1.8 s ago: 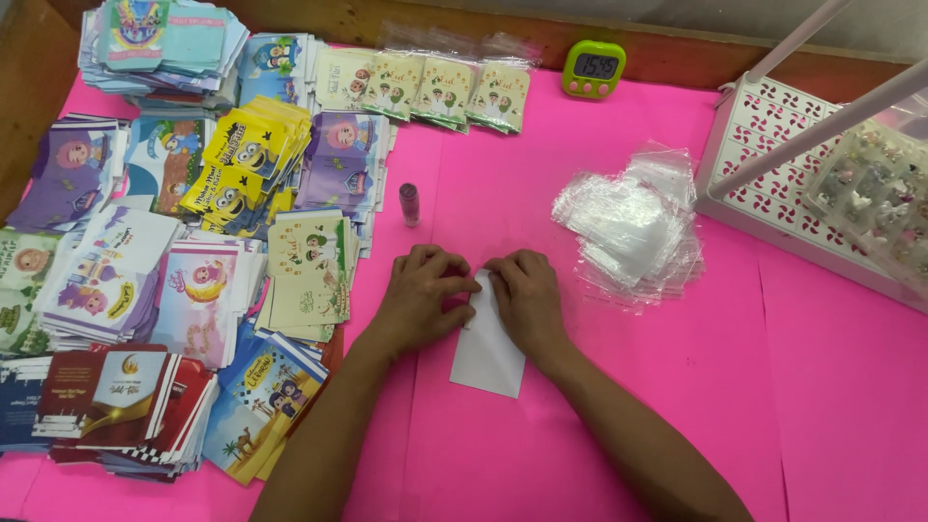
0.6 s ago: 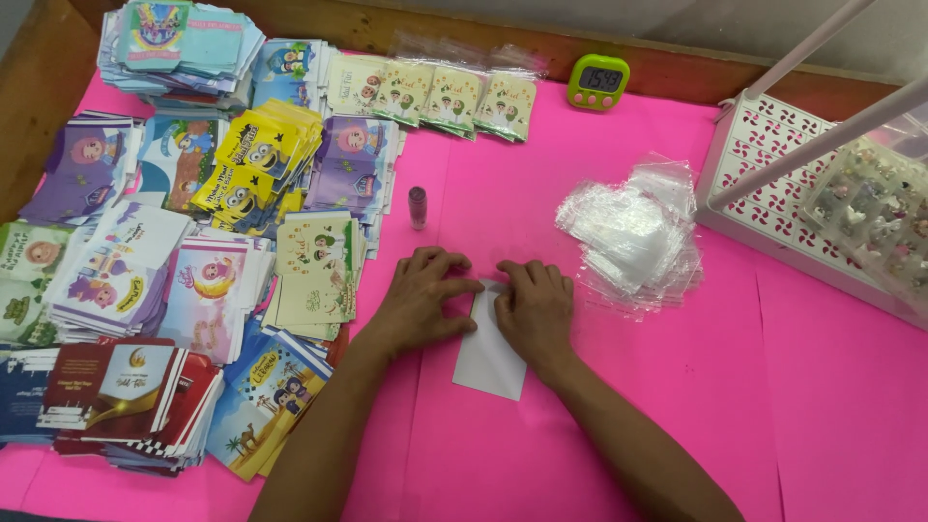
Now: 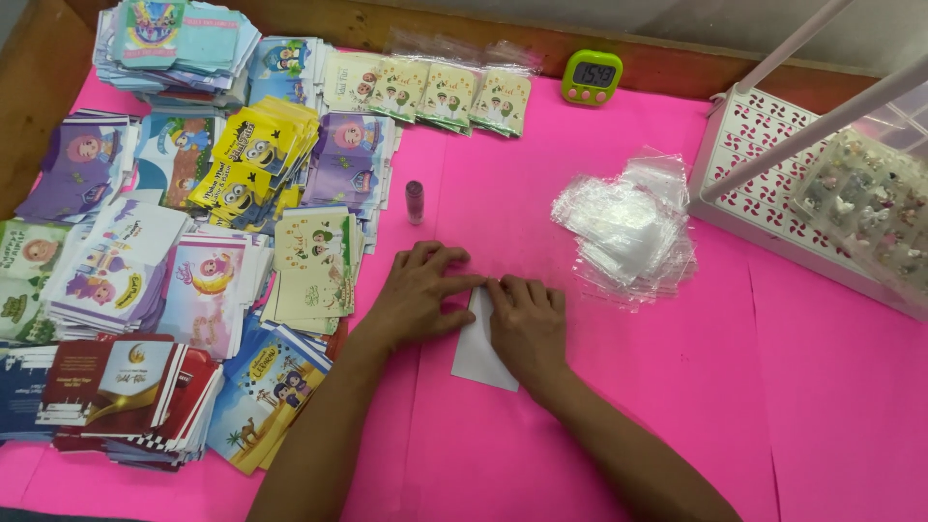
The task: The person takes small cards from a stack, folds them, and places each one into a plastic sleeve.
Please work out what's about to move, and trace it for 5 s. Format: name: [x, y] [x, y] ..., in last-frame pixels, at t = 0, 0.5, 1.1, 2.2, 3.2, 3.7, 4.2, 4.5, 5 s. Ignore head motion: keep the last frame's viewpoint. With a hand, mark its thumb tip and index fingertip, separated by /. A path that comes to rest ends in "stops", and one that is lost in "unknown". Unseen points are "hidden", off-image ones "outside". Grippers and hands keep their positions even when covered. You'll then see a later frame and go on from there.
cream illustrated card with white back: [487, 334] [487, 334] [486, 332] [488, 321] [493, 303] [494, 300] [496, 302] [495, 303] [503, 299]
left hand: [471, 319]/[479, 284] [470, 316]/[481, 290] [467, 307]/[481, 291] [458, 325]/[465, 320] [462, 315]/[485, 264] [486, 314]/[482, 264] [485, 309]/[479, 268] [475, 307]/[474, 277] [486, 295]/[487, 259]
right hand: [508, 300]/[491, 283] [498, 319]/[491, 290] [463, 384]/[489, 291] [464, 368]/[478, 301] [512, 312]/[503, 289] [493, 318]/[503, 290] [491, 316]/[506, 275] [494, 314]/[510, 268] [526, 306]/[522, 307]

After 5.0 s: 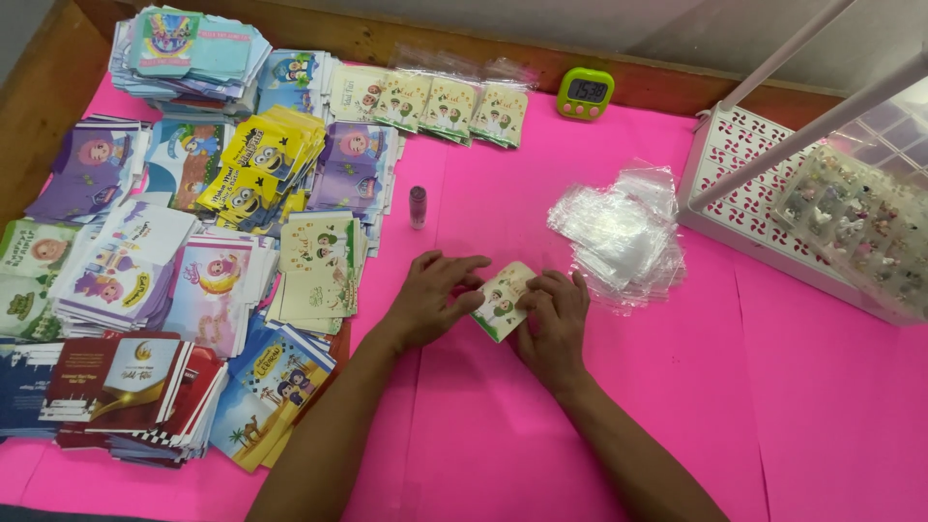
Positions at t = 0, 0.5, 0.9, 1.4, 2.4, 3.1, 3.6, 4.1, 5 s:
cream illustrated card with white back: [505, 300] [493, 282] [491, 284] [484, 282] [480, 280] [477, 288] [483, 295] [486, 292] [482, 274]
clear plastic sleeve: hidden hidden hidden [609, 258] [526, 280] [497, 313] [497, 333] [496, 339] [492, 340]
left hand: [488, 295]/[489, 262] [482, 292]/[478, 246] [476, 291]/[474, 237] [467, 290]/[475, 241] [475, 286]/[481, 281] [479, 291]/[477, 288] [483, 302]/[471, 304] [481, 299]/[474, 302] [479, 292]/[480, 285]
right hand: [526, 307]/[522, 307] [529, 299]/[543, 264] [503, 302]/[517, 271] [542, 281]/[588, 257] [524, 299]/[518, 290] [531, 294]/[530, 268] [505, 306]/[500, 292] [501, 311]/[500, 304] [505, 306]/[506, 303]

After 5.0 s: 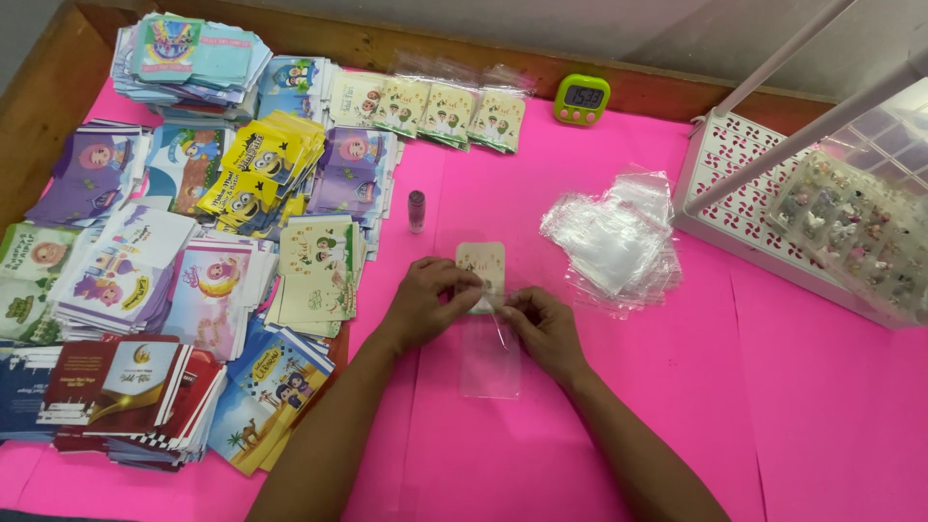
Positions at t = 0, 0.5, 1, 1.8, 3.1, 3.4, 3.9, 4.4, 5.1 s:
left hand: [477, 294]/[478, 288] [478, 301]/[482, 259] [472, 300]/[477, 262] [474, 302]/[466, 236] [475, 303]/[470, 248] stops
right hand: [503, 308]/[504, 306] [493, 315]/[500, 309] [497, 311]/[507, 301] [505, 302]/[505, 295] [500, 309]/[506, 284] stops

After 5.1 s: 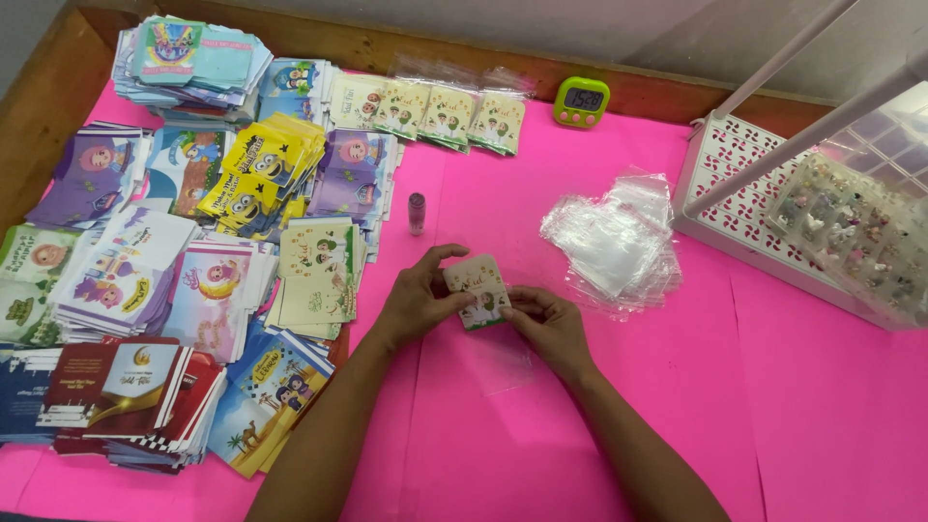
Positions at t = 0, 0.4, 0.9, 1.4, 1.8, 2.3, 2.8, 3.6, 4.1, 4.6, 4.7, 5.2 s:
cream illustrated card with white back: [477, 291] [477, 290] [481, 286] [483, 293] [482, 301] [483, 305] stops
clear plastic sleeve: [494, 335] [491, 331] [486, 323] [485, 323] [484, 323] [484, 324] [485, 324] [485, 313] [480, 306] stops
left hand: [474, 302]/[470, 254] [473, 292]/[470, 256] [473, 294]/[468, 245] [460, 286]/[470, 256] [462, 285]/[475, 263] [462, 287]/[472, 266] [466, 282]/[475, 273] [471, 291]/[471, 274] [467, 281]/[462, 279] [469, 288]/[467, 284] [467, 284]/[465, 281] [467, 280]/[468, 278]

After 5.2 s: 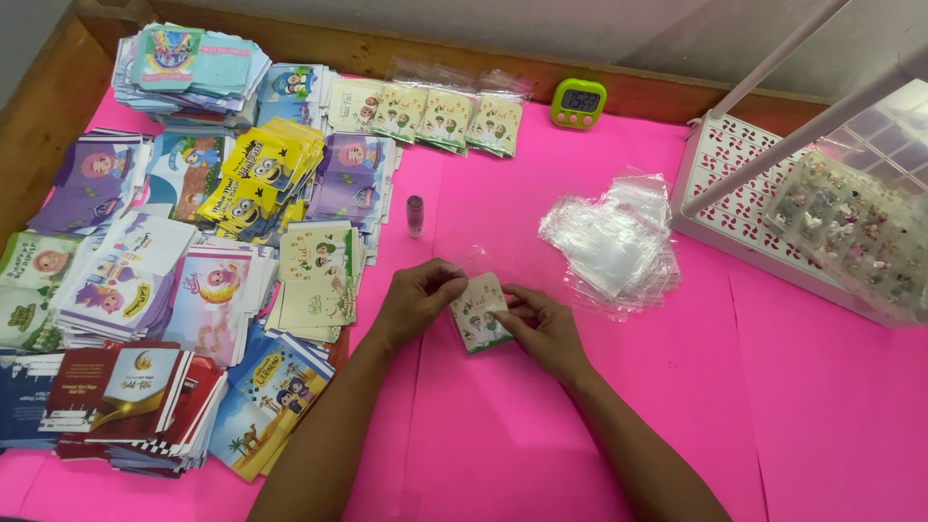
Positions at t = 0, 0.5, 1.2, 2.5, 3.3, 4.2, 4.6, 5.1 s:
cream illustrated card with white back: [481, 313] [483, 313] [480, 303] [480, 304] [483, 290] [492, 222] [491, 182] [487, 140]
clear plastic sleeve: [478, 300] [478, 300] [476, 292] [476, 294] [479, 276] [492, 214] [492, 172] [490, 130]
left hand: [466, 281]/[467, 279] [468, 284]/[467, 275] [466, 283]/[468, 269] [468, 291]/[471, 266] [464, 293]/[457, 246] [453, 292]/[456, 257] [453, 294]/[459, 268] [453, 291]/[461, 271]
right hand: [497, 316]/[500, 287] [500, 313]/[501, 283] [493, 317]/[493, 298] [501, 312]/[496, 293] [509, 309]/[514, 282] [515, 245]/[506, 244] [512, 207]/[504, 205] [503, 178]/[499, 168]

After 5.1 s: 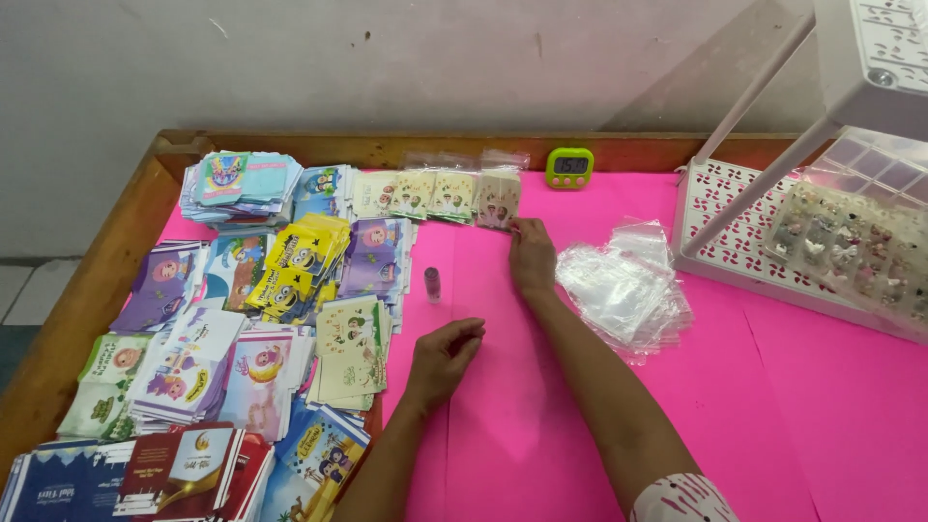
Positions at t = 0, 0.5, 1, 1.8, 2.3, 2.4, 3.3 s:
left hand: [477, 341]/[483, 322] [477, 340]/[484, 324] [476, 340]/[483, 322] [474, 338]/[483, 321] [475, 337]/[484, 319] [475, 337]/[484, 318] [419, 311]/[423, 315]
right hand: [514, 233]/[509, 225] [505, 233]/[507, 213] [490, 231]/[502, 217] [490, 231]/[508, 203] [494, 252]/[503, 228] [492, 268]/[494, 254] [505, 368]/[508, 341]

